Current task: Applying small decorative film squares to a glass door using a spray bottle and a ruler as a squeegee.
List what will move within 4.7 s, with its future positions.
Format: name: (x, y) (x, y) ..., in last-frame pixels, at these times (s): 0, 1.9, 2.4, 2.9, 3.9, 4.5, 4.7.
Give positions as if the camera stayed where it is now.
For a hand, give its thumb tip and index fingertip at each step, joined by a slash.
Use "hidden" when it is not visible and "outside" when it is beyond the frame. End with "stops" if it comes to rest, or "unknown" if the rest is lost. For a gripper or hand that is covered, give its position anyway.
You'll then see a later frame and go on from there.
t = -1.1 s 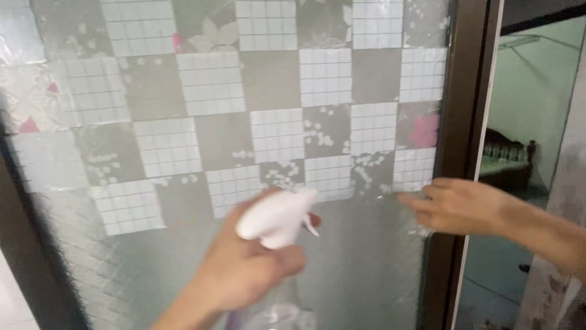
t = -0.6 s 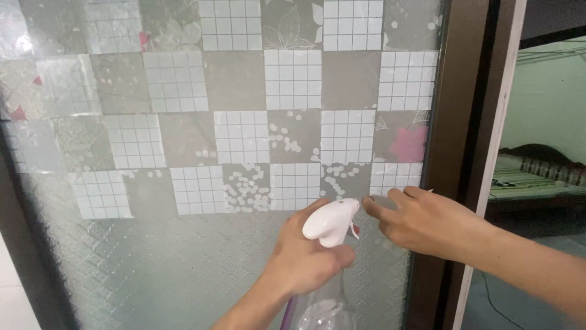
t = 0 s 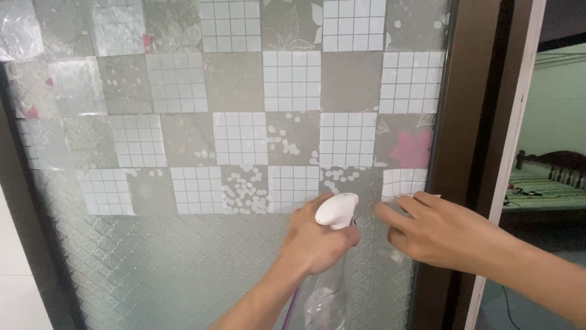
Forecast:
clear spray bottle with white trigger: (330, 270) outside outside hidden hidden hidden hidden
translucent purple ruler: (292, 308) hidden hidden hidden (296, 223) (283, 236) (359, 278)
stack of film squares: (397, 254) hidden hidden (430, 249) (426, 270) (437, 276) (439, 274)
left hand: (352, 235)/(339, 227) outside outside unknown

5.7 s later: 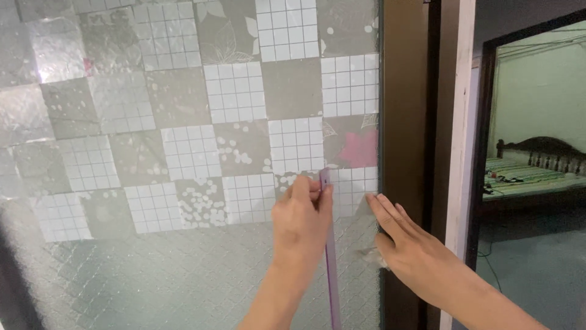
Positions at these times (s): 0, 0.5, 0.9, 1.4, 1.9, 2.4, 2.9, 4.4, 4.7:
translucent purple ruler: (331, 257) (334, 279) (342, 265) (340, 264) (364, 262) hidden hidden hidden hidden
stack of film squares: (374, 258) (391, 262) (403, 269) (398, 263) (404, 259) (374, 260) (371, 258) outside outside
left hand: (331, 192)/(321, 197) (352, 202)/(340, 205) (351, 197)/(338, 202) (346, 187)/(336, 194) (369, 188)/(357, 193) (308, 237)/(316, 217) (307, 244)/(322, 224) outside outside
right hand: (395, 242)/(395, 253) (405, 239)/(409, 249) (412, 247)/(420, 258) (421, 243)/(416, 247) (424, 246)/(414, 246) (380, 244)/(384, 250) (376, 241)/(385, 252) outside/(91, 303) outside/(102, 301)

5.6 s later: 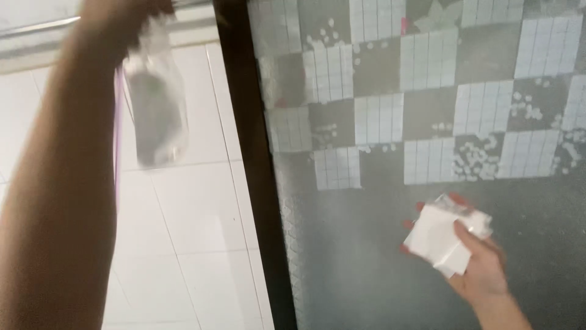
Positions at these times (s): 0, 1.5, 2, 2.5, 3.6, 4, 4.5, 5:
clear spray bottle with white trigger: (154, 82) outside (262, 192) (175, 53) (196, 69) stops
translucent purple ruler: (118, 138) hidden (242, 240) hidden hidden hidden (247, 276) (279, 244)
stack of film squares: (445, 237) outside (548, 208) hidden (383, 240) (350, 252) (326, 240) (327, 241)
white grid-patterned film square: hidden hidden hidden hidden (336, 232) (310, 208) (304, 201) (305, 206)
left hand: (177, 35)/(182, 38) outside (276, 122)/(246, 108) outside (331, 226)/(318, 223) (304, 204)/(290, 208) (300, 222)/(300, 206) (289, 234)/(280, 205)
right hand: (458, 219)/(451, 192) outside (577, 190)/(564, 169) unknown

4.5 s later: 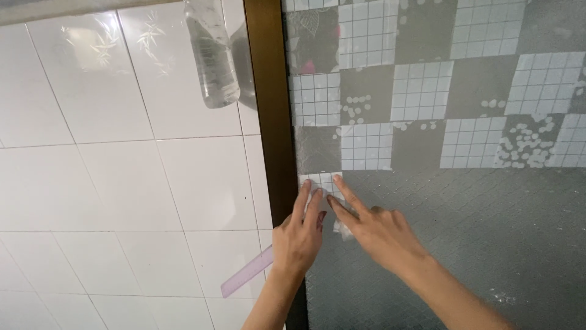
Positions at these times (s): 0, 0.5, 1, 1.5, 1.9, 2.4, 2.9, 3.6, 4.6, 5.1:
translucent purple ruler: (261, 263) (295, 232) (326, 203) (316, 251) (325, 251) (324, 264) (325, 257) (326, 188) stops
stack of film squares: (343, 229) (345, 231) (353, 234) (356, 235) (354, 233) (355, 236) (357, 240) (357, 243) (364, 242) (352, 239)
left hand: (317, 210)/(319, 193) (307, 222)/(298, 191) (325, 203)/(316, 198) (317, 202)/(314, 208) (323, 205)/(319, 216) (321, 214)/(317, 223) (317, 207)/(297, 191) (325, 192)/(313, 180) (331, 193)/(321, 180) (327, 190)/(317, 176)
right hand: (383, 224)/(332, 197) (385, 225)/(330, 200) (389, 226)/(337, 206) (388, 229)/(342, 205) (389, 227)/(343, 203) (389, 229)/(344, 205) (391, 234)/(344, 211) (392, 235)/(345, 213) (397, 239)/(355, 212) (390, 233)/(340, 207)

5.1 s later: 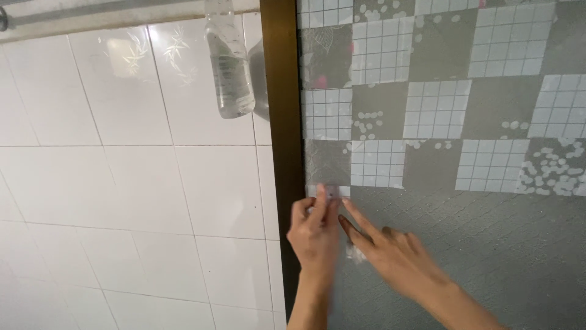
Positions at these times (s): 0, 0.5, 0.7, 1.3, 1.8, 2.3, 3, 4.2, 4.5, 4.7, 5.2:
translucent purple ruler: (331, 197) (333, 199) (312, 192) (330, 199) (342, 201) (354, 186) (371, 164) stops
stack of film squares: (355, 253) (351, 250) (368, 253) (375, 258) (364, 258) (403, 235) (400, 228) (438, 224) (439, 223) stops
left hand: (332, 201)/(321, 186) (329, 202)/(322, 187) (320, 197)/(309, 184) (332, 202)/(323, 190) (333, 205)/(328, 191) (348, 189)/(342, 173) (368, 165)/(363, 153) stops
right hand: (396, 250)/(345, 219) (394, 246)/(339, 215) (408, 254)/(352, 220) (410, 255)/(357, 227) (403, 258)/(347, 229) (416, 240)/(385, 207) (440, 234)/(391, 188) (469, 240)/(441, 182) (474, 239)/(440, 182) (474, 238)/(440, 182) (472, 234)/(437, 177)

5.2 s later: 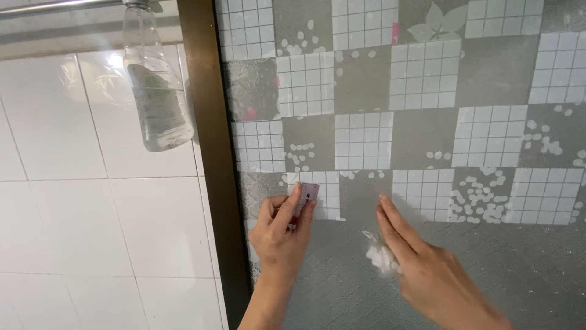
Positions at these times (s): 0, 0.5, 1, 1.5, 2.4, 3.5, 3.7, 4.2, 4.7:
translucent purple ruler: (308, 195) (306, 197) (305, 197) (309, 193) (360, 132) (301, 249) (292, 274) (287, 262) (287, 266)
stack of film squares: (381, 254) (369, 217) (371, 218) (392, 223) (390, 226) (409, 216) (403, 219) (361, 273) (361, 274)
left hand: (310, 200)/(300, 188) (308, 199)/(298, 188) (308, 201)/(298, 189) (310, 197)/(302, 182) (356, 139)/(352, 126) (303, 162)/(291, 147) (297, 199)/(288, 186) (285, 189)/(277, 193) (299, 193)/(288, 199)
right hand: (416, 268)/(377, 209) (411, 223)/(351, 170) (414, 224)/(353, 170) (438, 236)/(373, 174) (435, 234)/(375, 180) (458, 234)/(401, 168) (453, 240)/(392, 172) (412, 277)/(344, 234) (410, 275)/(344, 234)

